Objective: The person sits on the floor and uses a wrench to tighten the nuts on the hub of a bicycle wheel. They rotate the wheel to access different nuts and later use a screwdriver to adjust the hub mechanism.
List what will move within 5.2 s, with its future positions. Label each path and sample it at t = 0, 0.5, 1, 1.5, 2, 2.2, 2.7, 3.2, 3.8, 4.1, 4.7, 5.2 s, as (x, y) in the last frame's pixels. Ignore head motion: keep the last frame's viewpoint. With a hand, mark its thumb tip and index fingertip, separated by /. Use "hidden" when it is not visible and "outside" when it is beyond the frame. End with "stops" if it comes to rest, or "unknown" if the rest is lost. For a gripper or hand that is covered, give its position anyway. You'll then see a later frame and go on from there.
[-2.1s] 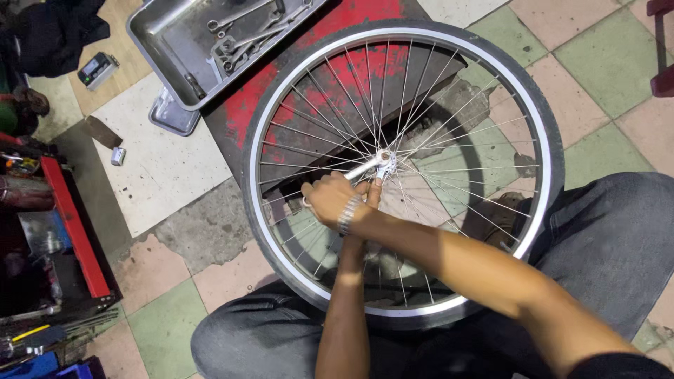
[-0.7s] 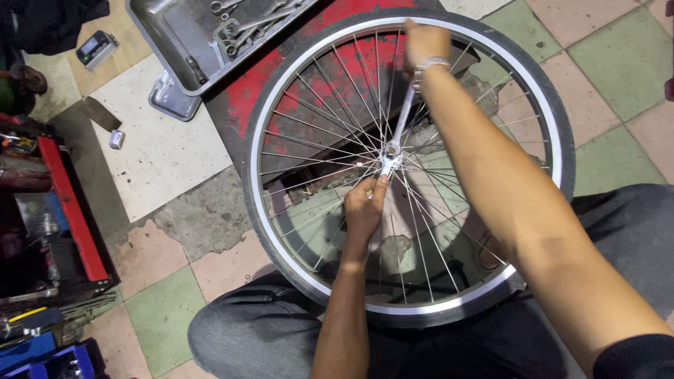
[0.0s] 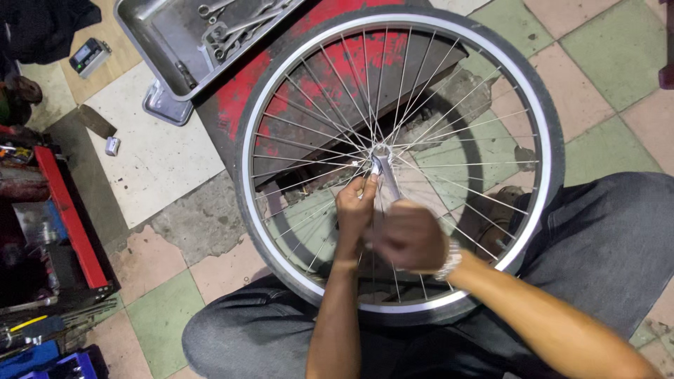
long combination wrench: (390, 183) (422, 127) (376, 121) (344, 179) (421, 170) (426, 137) (351, 149) (414, 167) (351, 166) (394, 161) (398, 173) (401, 180)
flat open-ended cone wrench: (375, 172) (375, 171) (378, 169) (374, 174) (376, 174) (376, 175) (375, 174) (374, 174) (378, 170) (374, 166) (373, 168) (400, 200)
left hand: (374, 176)/(374, 194) (371, 177)/(369, 198) (376, 177)/(371, 198) (374, 179)/(372, 195) (374, 179)/(373, 198) (373, 179)/(372, 199) (383, 186)/(379, 186) (371, 180)/(369, 200) (363, 181)/(371, 183) (370, 175)/(370, 191) (372, 188)/(370, 186) (399, 202)/(404, 210)
right hand: (369, 239)/(368, 242) (472, 47)/(471, 62) (329, 42)/(346, 42) (284, 221)/(291, 218) (475, 140)/(471, 170) (484, 64)/(484, 88) (277, 133)/(290, 131) (461, 152)/(461, 183) (285, 200)/(297, 192) (409, 178)/(420, 197) (340, 222)/(343, 212) (391, 171)/(387, 192)

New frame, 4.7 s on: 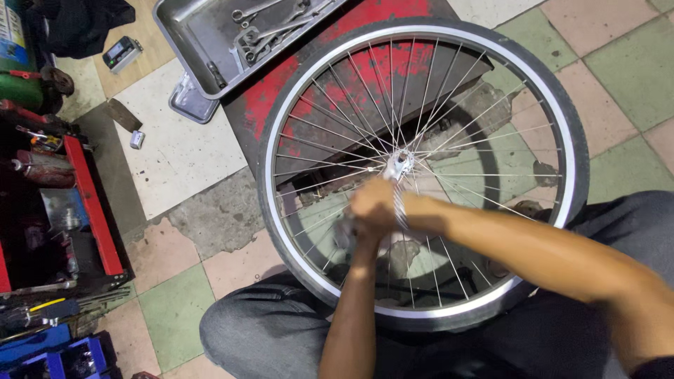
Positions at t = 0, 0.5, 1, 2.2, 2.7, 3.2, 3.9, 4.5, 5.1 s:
bicycle wheel: (421, 173) (421, 173) (421, 173) (417, 164) (390, 94) stops
long combination wrench: (416, 180) (417, 188) (421, 162) (429, 150) (410, 155) (154, 61) (221, 114) (247, 96) (346, 72)
flat open-ended cone wrench: (391, 175) (414, 207) (411, 190) (426, 177) (409, 184) (129, 95) (206, 124) hidden hidden
small shallow metal tray: (194, 101) (194, 101) (194, 101) (194, 101) (194, 101) (194, 101) (194, 101) (230, 31) (271, 29)
left hand: (388, 194)/(386, 192) (415, 208)/(418, 217) (388, 164)/(376, 164) (258, 149)/(253, 150) (254, 183)/(254, 192) (139, 128)/(139, 131) (218, 106)/(215, 110) (222, 103)/(219, 107) (228, 82)/(231, 83)
right hand: (353, 225)/(358, 215) (408, 179)/(402, 199) (408, 159)/(404, 179) (416, 149)/(416, 169) (392, 155)/(406, 178) (132, 66)/(128, 94) (215, 110)/(208, 123) (251, 92)/(234, 98) (346, 64)/(337, 68)

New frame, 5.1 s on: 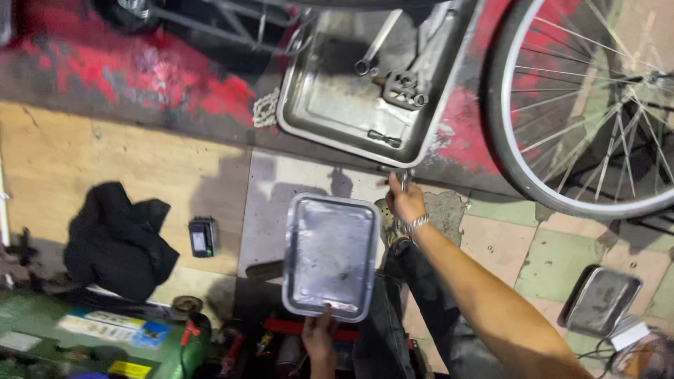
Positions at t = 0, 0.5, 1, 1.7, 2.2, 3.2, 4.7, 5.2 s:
long combination wrench: (404, 181) (434, 221) (452, 229) (408, 228) (465, 229) (616, 232) (639, 217) (670, 211)
flat open-ended cone wrench: hidden hidden (443, 245) hidden hidden (588, 265) (626, 257) (656, 250)
small shallow metal tray: (331, 258) (395, 183) (419, 168) (399, 221) (486, 351) stops
large deep metal tool tray: (374, 74) (374, 74) (303, 39) (327, 210) stops
left hand: (327, 309)/(321, 302) (345, 239)/(343, 238) (306, 155)/(313, 160) (237, 290)/(244, 286) (420, 333)/(416, 329) (647, 222)/(632, 231) (648, 207)/(640, 217) outside/(670, 213)
right hand: (395, 177)/(387, 187) (413, 220)/(419, 237) (433, 216)/(437, 235) (396, 226)/(402, 241) (404, 312)/(409, 294) outside outside outside

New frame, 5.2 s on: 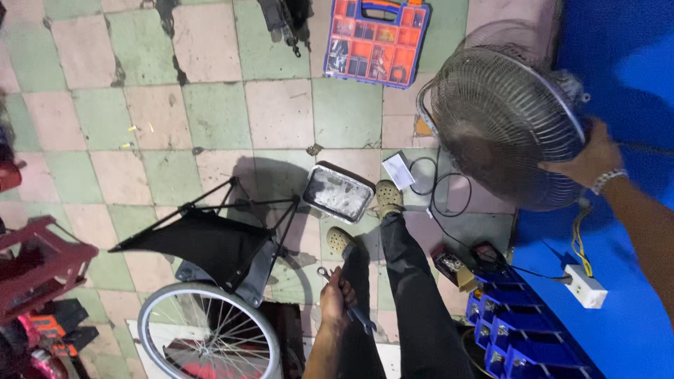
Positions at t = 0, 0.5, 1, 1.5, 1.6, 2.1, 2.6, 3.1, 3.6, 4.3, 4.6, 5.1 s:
bicycle wheel: (209, 337) (209, 337) (209, 337) (209, 337) (209, 337) (209, 337) (209, 337) (209, 337) (222, 378) (264, 312) (244, 361) outside
long combination wrench: (337, 288) (393, 295) outside outside outside outside (235, 373) outside outside outside stops
flat open-ended cone wrench: (358, 316) (421, 327) outside outside outside outside (244, 376) outside outside outside stops
electric floor fan: (505, 126) (629, 81) hidden hidden hidden hidden hidden hidden hidden hidden hidden hidden
left hand: (337, 269)/(340, 285) (382, 262)/(386, 284) (428, 323)/(458, 324) outside outside outside (244, 362)/(253, 340) outside/(259, 357) outside outside outside outside
right hand: (539, 167)/(593, 119) (567, 146)/(648, 87) (487, 334)/(466, 314) outside outside outside (272, 325)/(283, 320) (256, 351)/(279, 344) (230, 322)/(243, 305) (225, 236)/(223, 213) (181, 242)/(206, 233) (70, 278)/(74, 264)

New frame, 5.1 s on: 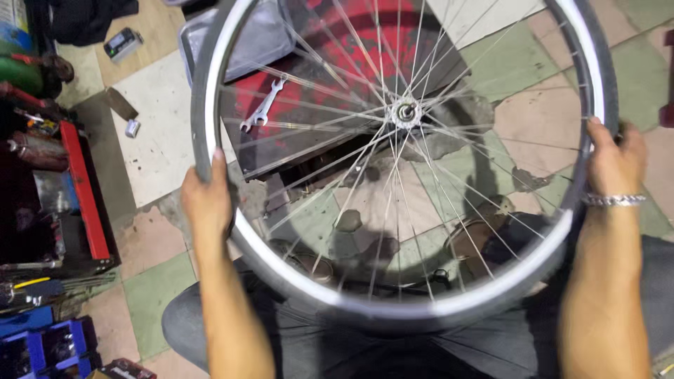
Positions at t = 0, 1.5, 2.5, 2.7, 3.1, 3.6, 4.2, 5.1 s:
bicycle wheel: (405, 132) (403, 190) (402, 199) (403, 199) (409, 198) (408, 193) (419, 199) (406, 174)
long combination wrench: (265, 101) (265, 101) (265, 101) (265, 101) (265, 101) (265, 101) (265, 101) (235, 76)
flat open-ended cone wrench: (264, 108) (264, 108) (264, 108) (264, 108) (264, 108) (264, 108) (264, 108) (230, 84)
left hand: (221, 155)/(220, 175) (259, 225)/(232, 235) (378, 169)/(388, 160) (381, 172)/(391, 166) (378, 175)/(393, 171) (381, 172)/(396, 163) (228, 179)/(216, 180) (235, 93)/(236, 98)
right hand: (596, 126)/(600, 126) (383, 192)/(378, 179) (376, 204)/(375, 182) (375, 204)/(375, 184) (375, 207)/(374, 182) (378, 202)/(375, 187) (380, 220)/(399, 209) (385, 208)/(400, 191)

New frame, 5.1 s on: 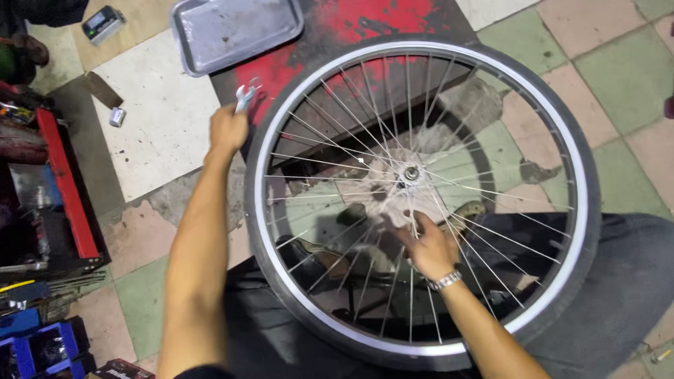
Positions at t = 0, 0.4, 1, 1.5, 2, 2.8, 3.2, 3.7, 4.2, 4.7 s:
bicycle wheel: (421, 200) (377, 208) (623, 257) (484, 201) (512, 245) (543, 268) (546, 264) (540, 257) (546, 260) (577, 289)
long combination wrench: (249, 95) (298, 154) (404, 281) (417, 263) (419, 241) (422, 214) (415, 220) (422, 220) (432, 199) (452, 206)
flat open-ended cone wrench: (241, 102) (204, 188) (405, 259) (400, 286) (450, 302) (571, 343) (573, 347) (563, 345) (568, 341) (569, 372)
left hand: (245, 111)/(244, 116) (213, 192)/(234, 194) (410, 250)/(416, 252) (408, 257)/(421, 260) (479, 307)/(471, 254) (423, 211)/(422, 199) (417, 191)/(420, 189) (421, 188)/(424, 179) (429, 188)/(430, 183) (443, 204)/(444, 195)
right hand: (398, 232)/(411, 215) (414, 249)/(401, 228) (526, 270)/(474, 238) (485, 225)/(463, 221) (467, 309)/(515, 266) (622, 328)/(615, 289) (616, 330)/(608, 293) (600, 322)/(600, 288) (603, 325)/(606, 289) (599, 343)/(615, 309)

